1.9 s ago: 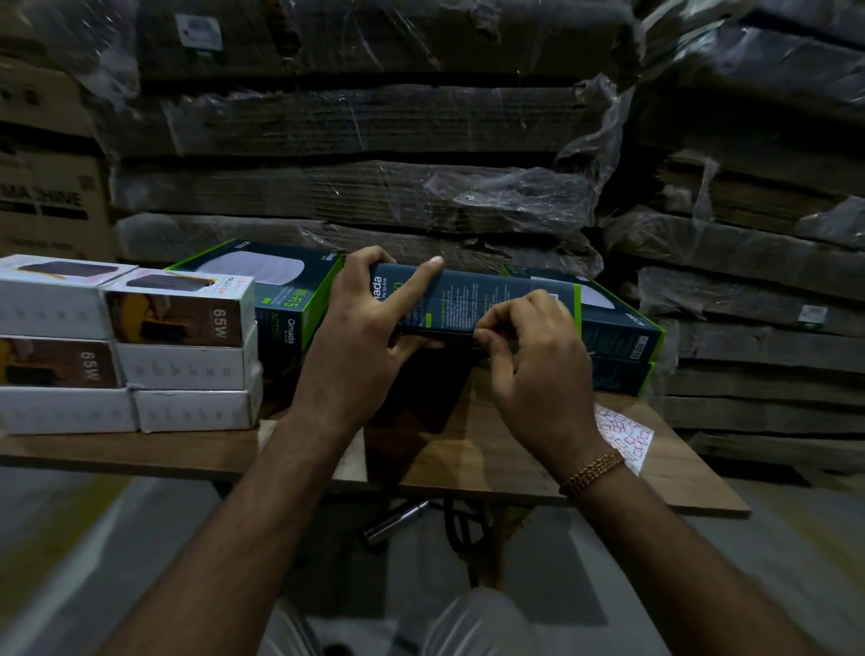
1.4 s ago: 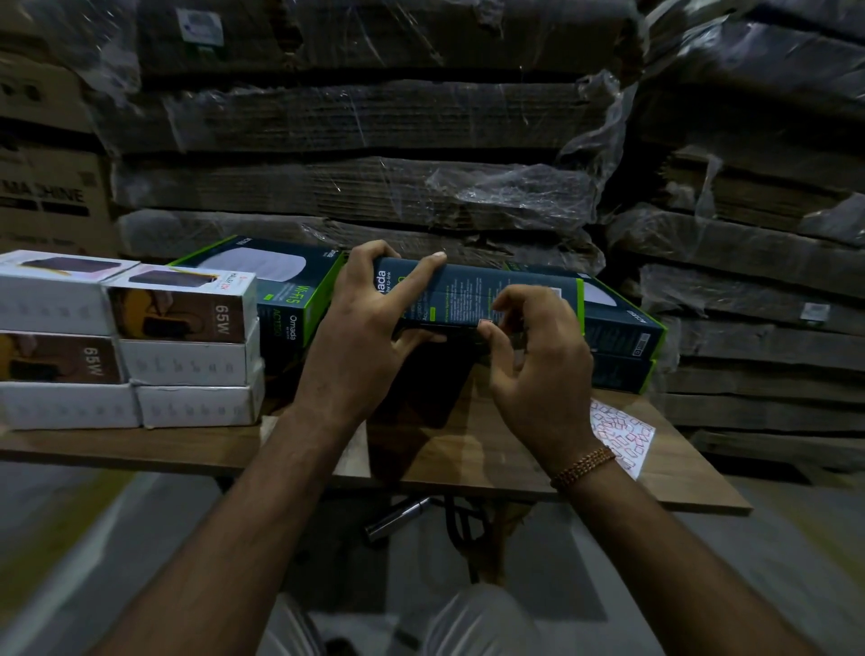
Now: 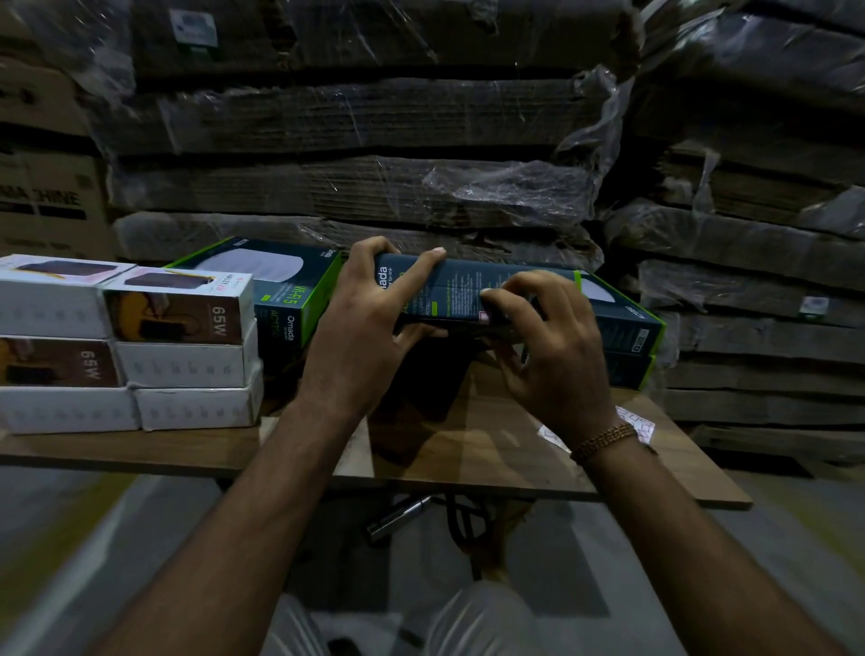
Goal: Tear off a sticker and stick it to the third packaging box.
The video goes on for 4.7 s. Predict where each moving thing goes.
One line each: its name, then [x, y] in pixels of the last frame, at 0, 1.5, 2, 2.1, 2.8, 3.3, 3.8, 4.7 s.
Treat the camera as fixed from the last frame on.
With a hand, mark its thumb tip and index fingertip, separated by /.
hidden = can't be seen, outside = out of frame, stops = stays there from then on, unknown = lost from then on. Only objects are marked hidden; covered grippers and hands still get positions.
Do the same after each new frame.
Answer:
dark green Omada box: [457, 333] [451, 346] [460, 333] [463, 310] [464, 296] [443, 311] [477, 310] [440, 378]
small red-bordered sticker: [484, 318] [523, 304] [523, 304] [523, 304] [523, 304] [523, 304] hidden hidden
left hand: [427, 328]/[425, 241] [412, 341]/[413, 260] [425, 340]/[363, 252] [410, 341]/[369, 264] [418, 254]/[368, 232] [375, 234]/[335, 261] [394, 261]/[377, 252] [343, 346]/[363, 344]
right hand: [496, 329]/[503, 289] [478, 357]/[510, 273] [506, 326]/[520, 250] [517, 313]/[532, 225] [532, 344]/[647, 238] [523, 396]/[551, 319] [557, 344]/[572, 311] [538, 383]/[505, 365]

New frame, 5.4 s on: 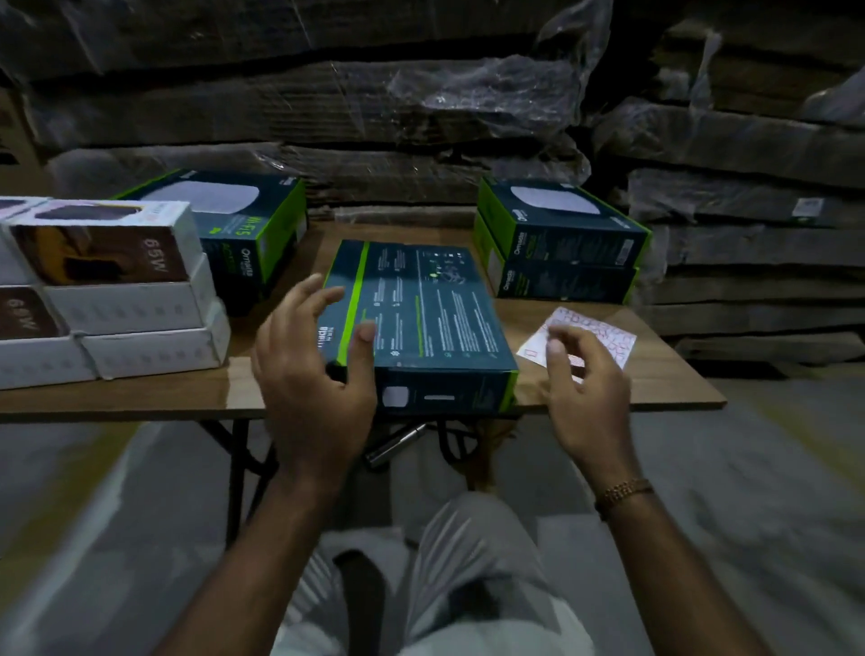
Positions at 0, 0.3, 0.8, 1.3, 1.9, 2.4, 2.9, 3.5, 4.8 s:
dark green Omada box: [419, 318] [419, 318] [419, 318] [419, 318] [419, 318] [419, 318] [419, 318] [419, 318] [402, 309]
white sheet of red-bordered stickers: [584, 338] [584, 338] [584, 338] [613, 351] [609, 350] [598, 351] [594, 352] [604, 355] [588, 357]
small red-bordered sticker: hidden hidden hidden hidden hidden hidden hidden [623, 360] [414, 372]
left hand: [362, 320]/[337, 295] [532, 376]/[555, 339] [584, 409]/[572, 362] [588, 420]/[593, 358] [583, 422]/[582, 359] [587, 422]/[580, 359] [586, 428]/[579, 363] [606, 414]/[584, 350] [359, 347]/[363, 332]
right hand: [557, 342]/[550, 330] [613, 388]/[598, 370] [643, 389]/[640, 388] [627, 385]/[609, 365] [616, 376]/[607, 363] [618, 369]/[589, 362] [605, 367]/[598, 367] [634, 354]/[626, 359] [418, 364]/[421, 370]

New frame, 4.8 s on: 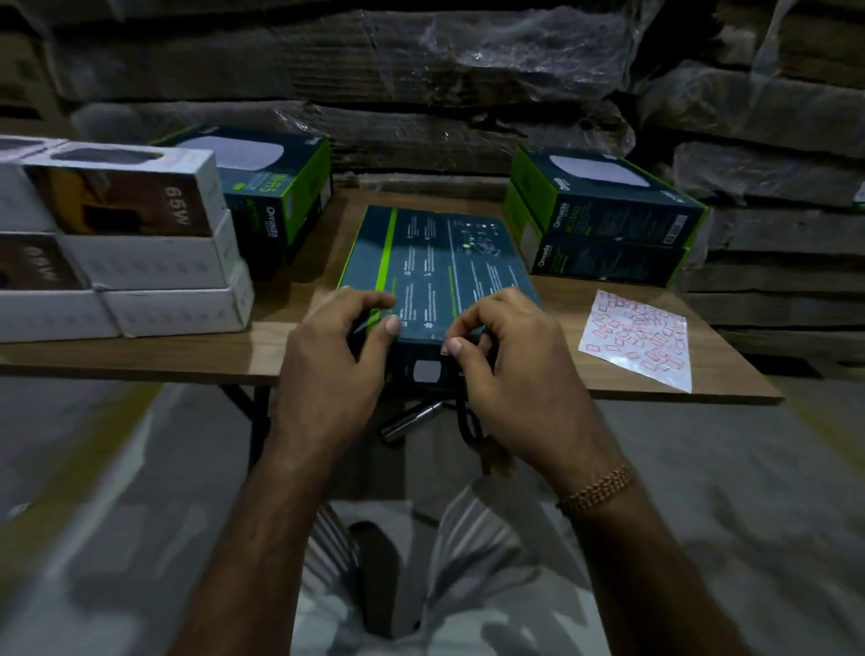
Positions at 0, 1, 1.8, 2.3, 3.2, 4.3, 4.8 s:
small red-bordered sticker: [447, 346] [433, 347] [431, 347] [428, 347] [430, 343] [425, 337] [428, 336]
left hand: [389, 316]/[393, 300] [397, 336]/[395, 304] [397, 337]/[395, 301] [396, 337]/[396, 304] [398, 336]/[396, 306] [397, 337]/[395, 305] [400, 330]/[395, 305]
right hand: [452, 337]/[456, 344] [439, 347]/[442, 346] [432, 344]/[438, 344] [432, 345]/[439, 339] [442, 338]/[450, 340] [435, 341]/[433, 321] [435, 338]/[437, 319]

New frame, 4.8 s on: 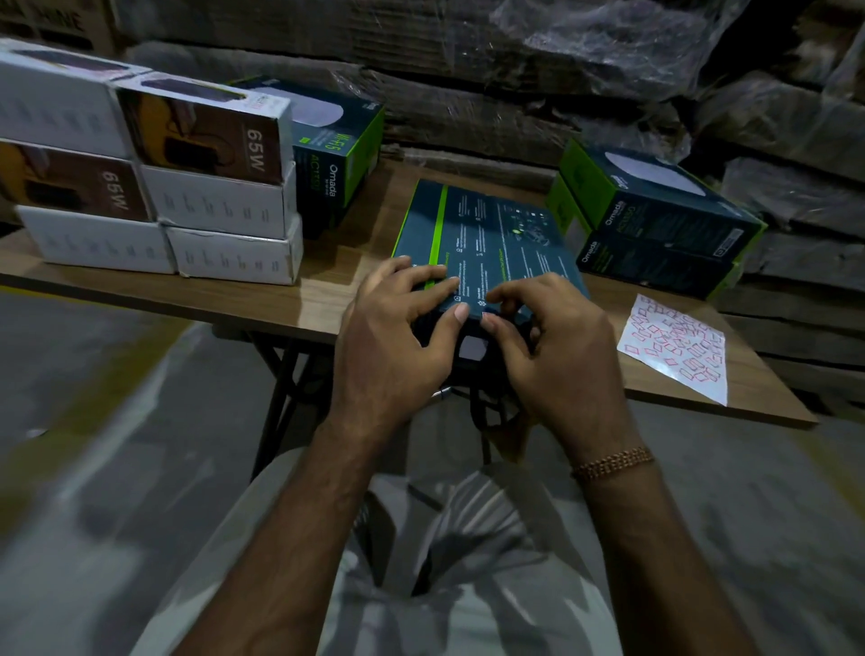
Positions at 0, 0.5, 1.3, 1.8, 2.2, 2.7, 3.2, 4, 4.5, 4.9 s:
dark green Omada box: [484, 257] [489, 262] [493, 263] [492, 263] [494, 262] [492, 261] [492, 260] [493, 263] [494, 260] [498, 269]
left hand: [457, 303]/[451, 279] [488, 326]/[452, 282] [476, 324]/[453, 280] [479, 327]/[452, 280] [462, 350]/[450, 280] [463, 349]/[449, 278] [465, 351]/[451, 278] [459, 349]/[449, 278] [464, 339]/[449, 278] [425, 269]/[395, 274]
right hand: [490, 315]/[494, 298] [503, 324]/[508, 294] [504, 330]/[509, 302] [494, 319]/[505, 304] [493, 323]/[502, 315] [492, 320]/[505, 300] [495, 322]/[493, 314] [500, 340]/[500, 309] [521, 333]/[522, 308] [541, 338]/[594, 295]

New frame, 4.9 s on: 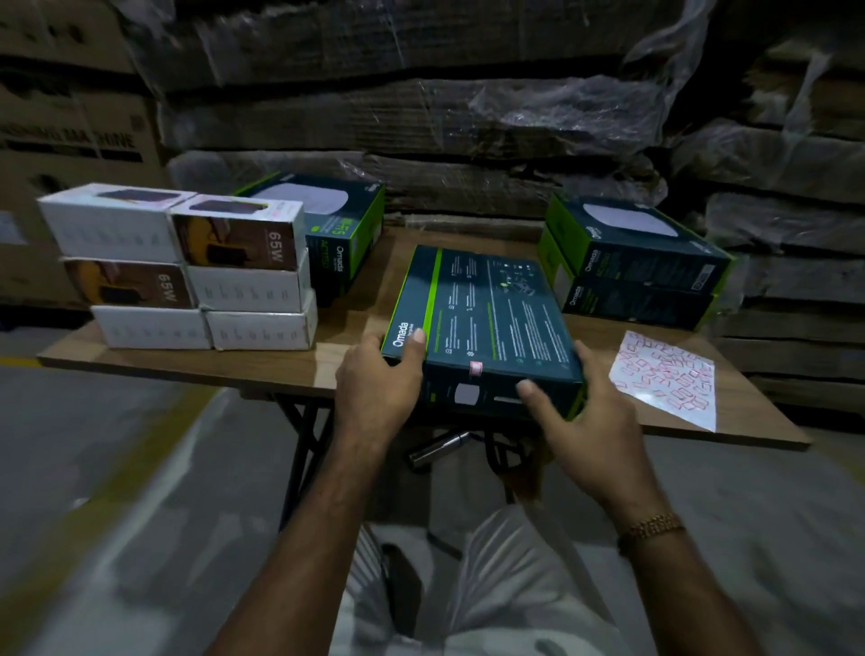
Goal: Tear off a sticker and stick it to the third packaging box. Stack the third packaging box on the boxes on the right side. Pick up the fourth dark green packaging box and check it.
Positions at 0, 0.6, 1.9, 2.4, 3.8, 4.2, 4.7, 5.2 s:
dark green Omada box: [482, 322] [503, 309] [632, 152] [650, 174] [652, 209] stops
left hand: [419, 328]/[396, 332] [439, 292]/[428, 283] [601, 130]/[565, 158] [610, 158]/[594, 171] [629, 253]/[602, 197] [610, 264]/[562, 211] [430, 197]/[423, 179] [309, 177]/[294, 158]
right hand: [524, 380]/[571, 338] [493, 390]/[499, 305] [698, 161]/[766, 155] [695, 215]/[753, 195] [702, 258]/[747, 238] [700, 254]/[764, 242] [501, 247]/[509, 246] [343, 216]/[355, 258]

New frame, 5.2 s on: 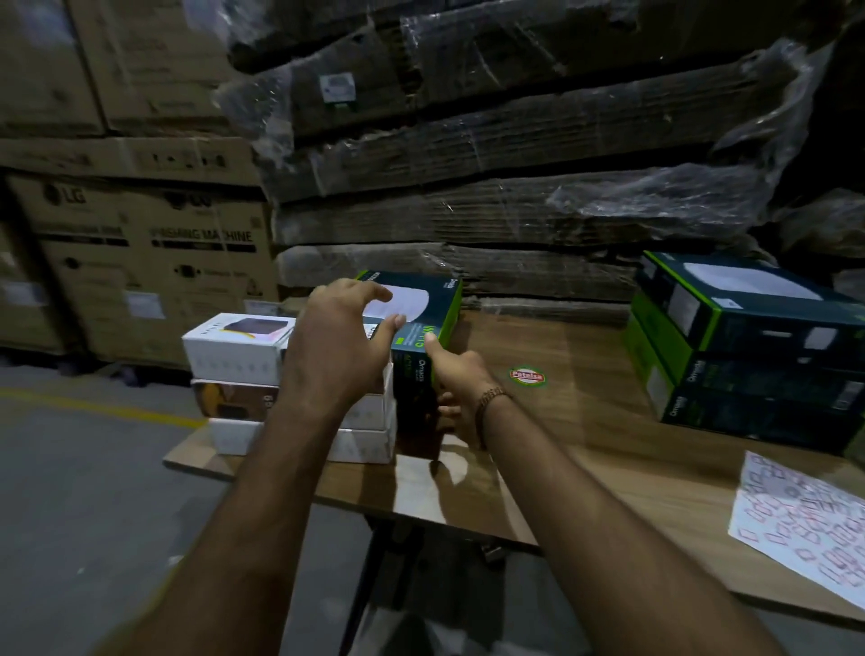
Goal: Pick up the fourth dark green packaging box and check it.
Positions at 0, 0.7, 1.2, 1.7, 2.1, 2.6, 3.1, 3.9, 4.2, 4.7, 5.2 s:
dark green Omada box: [409, 311] [456, 325] [543, 369] [549, 399] [548, 408] [565, 409] [567, 381] [539, 438] [547, 402] [569, 345] [584, 371]
left hand: [398, 314]/[385, 295] [399, 328]/[377, 310] [490, 400]/[474, 353] [514, 460]/[455, 367] [516, 479]/[466, 393] [520, 461]/[469, 370] [510, 428]/[442, 339] [494, 432]/[490, 458] [491, 402]/[490, 410] [509, 394]/[486, 318] [550, 420]/[475, 317]
right hand: [424, 331]/[433, 364] [502, 339]/[499, 351] [615, 375]/[608, 387] [647, 402]/[626, 411] [621, 424]/[662, 406] [623, 490]/[691, 410] [645, 460]/[727, 372] [631, 442]/[626, 482] [616, 442]/[620, 446] [620, 413]/[661, 364] [677, 406]/[731, 341]

